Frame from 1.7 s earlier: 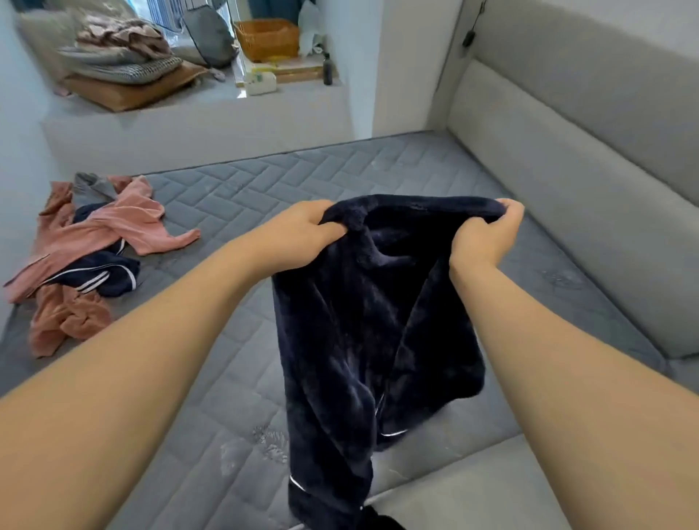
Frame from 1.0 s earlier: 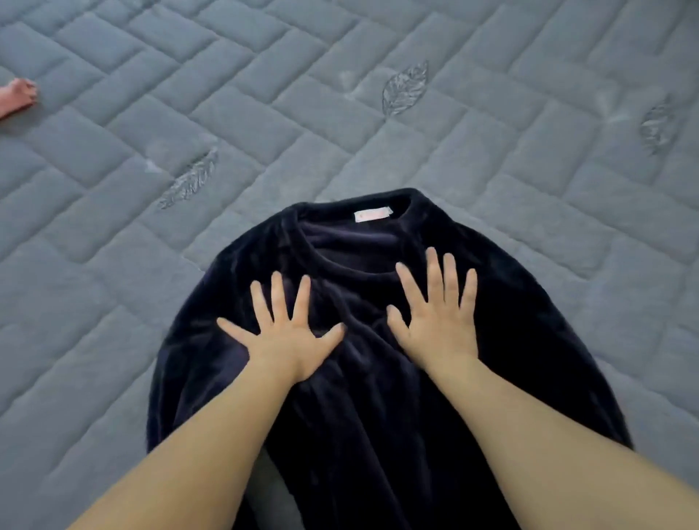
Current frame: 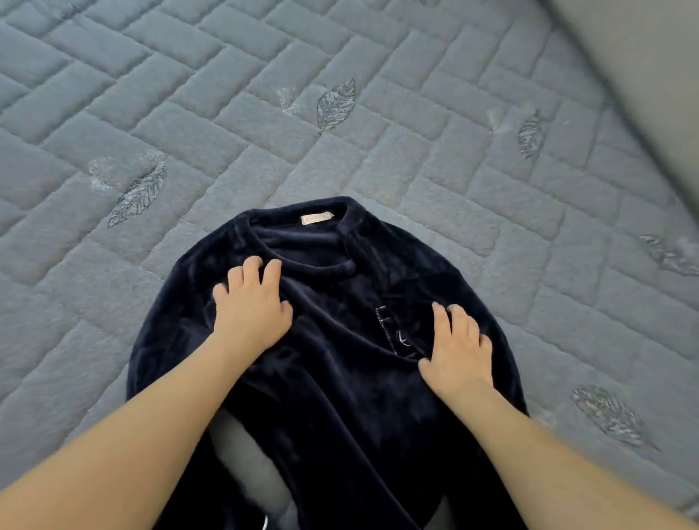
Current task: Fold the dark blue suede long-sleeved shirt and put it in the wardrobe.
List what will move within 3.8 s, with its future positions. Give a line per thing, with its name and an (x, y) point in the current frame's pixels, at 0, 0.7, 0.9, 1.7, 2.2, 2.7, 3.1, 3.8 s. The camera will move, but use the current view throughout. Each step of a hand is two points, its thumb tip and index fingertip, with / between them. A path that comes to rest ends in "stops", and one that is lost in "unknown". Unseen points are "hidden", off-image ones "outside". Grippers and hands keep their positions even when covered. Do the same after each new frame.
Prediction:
dark blue long-sleeved shirt: (344, 399) (417, 369) (385, 294) (379, 284) (354, 375) (321, 338) (245, 383) (113, 393)
left hand: (286, 302)/(274, 261) (477, 227)/(473, 201) (497, 261)/(502, 228) (492, 273)/(492, 241) (272, 321)/(248, 280) (149, 389)/(176, 393) outside outside
right hand: (423, 356)/(442, 301) (572, 288)/(607, 283) (548, 359)/(570, 294) (611, 275)/(618, 287) (360, 289)/(364, 267) (215, 323)/(176, 262) (156, 288)/(165, 258) (57, 304)/(71, 242)

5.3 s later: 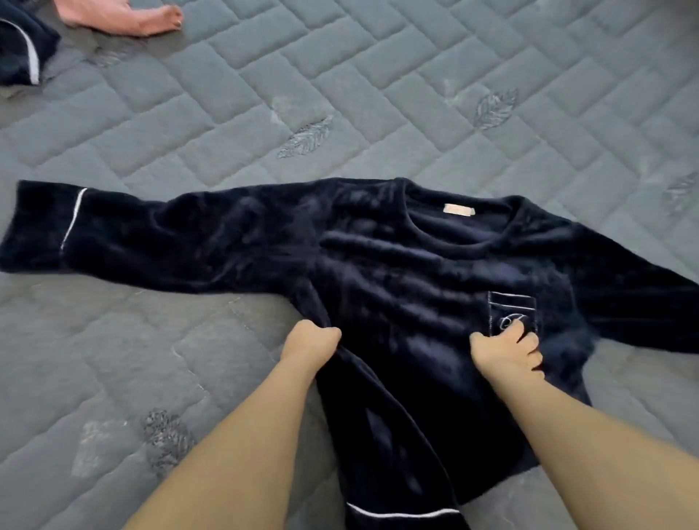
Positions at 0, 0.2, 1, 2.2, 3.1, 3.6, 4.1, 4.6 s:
dark blue long-sleeved shirt: (431, 344) (441, 343) (467, 357) (487, 397) (490, 456) (471, 459) (459, 419) (436, 363)
left hand: (334, 333)/(319, 341) (290, 322)/(263, 315) (475, 275)/(468, 252) (429, 496)/(452, 443) (376, 516)/(388, 517) outside/(337, 518) (423, 446)/(414, 395) (409, 266)/(401, 234)
right hand: (477, 339)/(514, 327) (503, 358)/(557, 364) (567, 426)/(547, 410) outside outside outside (520, 464)/(510, 414) (483, 284)/(499, 253)

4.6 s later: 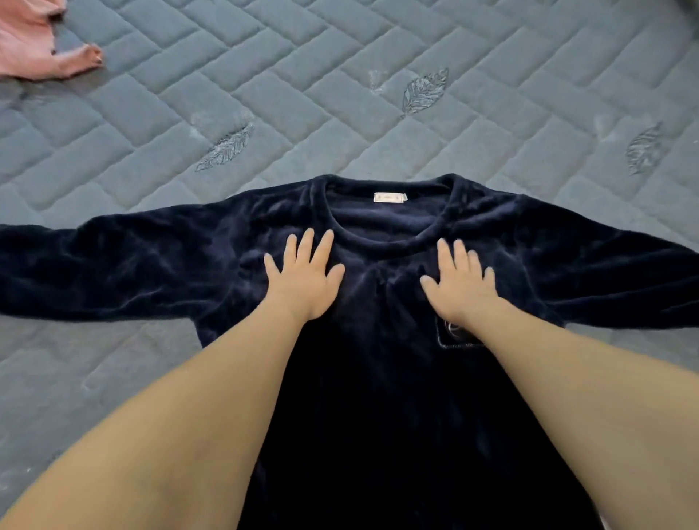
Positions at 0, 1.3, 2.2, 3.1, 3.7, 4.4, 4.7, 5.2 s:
dark blue long-sleeved shirt: (382, 372) (394, 351) (376, 335) (273, 336) (224, 327) (344, 327) (409, 362) (422, 375)
left hand: (337, 265)/(328, 232) (324, 275)/(310, 258) (342, 235)/(315, 207) (66, 293)/(45, 294) (3, 299)/(14, 305) (275, 230)/(272, 220) (387, 310)/(403, 275) (446, 285)/(429, 258)
right hand: (427, 276)/(443, 240) (469, 283)/(468, 257) (411, 244)/(418, 215) (186, 233)/(204, 209) (84, 231)/(84, 231) (346, 131)/(322, 176) (421, 244)/(431, 256) (552, 271)/(546, 270)

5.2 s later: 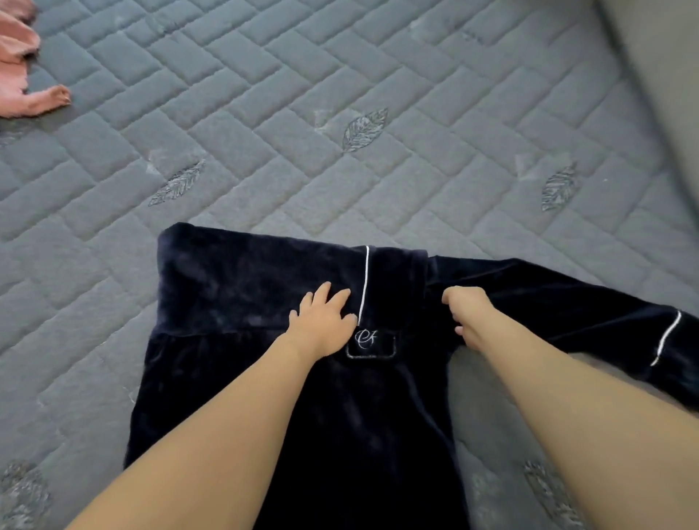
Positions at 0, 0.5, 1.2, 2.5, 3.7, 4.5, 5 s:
dark blue long-sleeved shirt: (328, 393) (351, 350) (398, 335) (301, 379) (289, 344) (286, 401) (288, 435)
left hand: (351, 315)/(345, 288) (537, 333)/(528, 312) (561, 346)/(563, 344) (233, 273)/(221, 275) (273, 289)/(258, 251) (267, 292)/(254, 258) outside/(304, 487)
right hand: (446, 303)/(447, 300) (663, 351)/(693, 371) (698, 354)/(698, 347) (326, 269)/(344, 233) (342, 269)/(366, 250) (346, 325)/(375, 296) outside

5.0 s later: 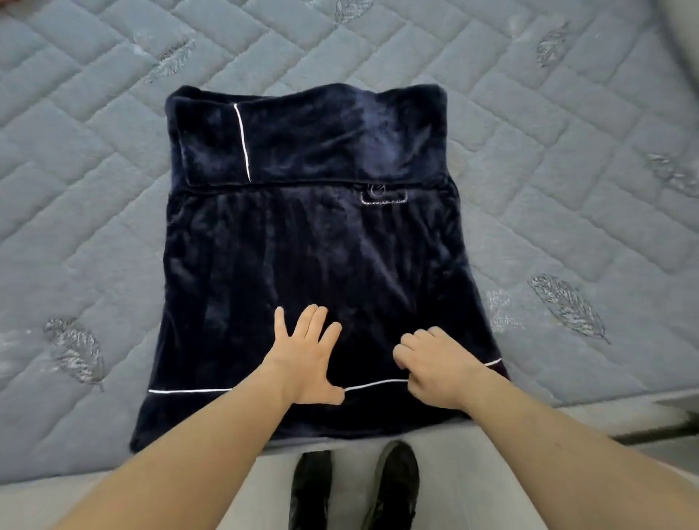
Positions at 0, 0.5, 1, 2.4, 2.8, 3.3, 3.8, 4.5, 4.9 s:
dark blue long-sleeved shirt: (317, 268) (323, 267) (319, 221) (314, 160) (269, 179) outside outside (316, 157) (291, 217)
left hand: (344, 390)/(335, 318) (311, 364)/(323, 345) (230, 296)/(234, 287) (187, 114)/(131, 116) (197, 162)/(207, 171) outside outside (283, 150)/(287, 155) (223, 203)/(218, 203)
right hand: (410, 377)/(404, 364) (408, 391)/(397, 369) (435, 304)/(422, 289) (271, 79)/(294, 93) (188, 137)/(212, 135) outside outside (350, 83)/(341, 93) (250, 139)/(256, 140)

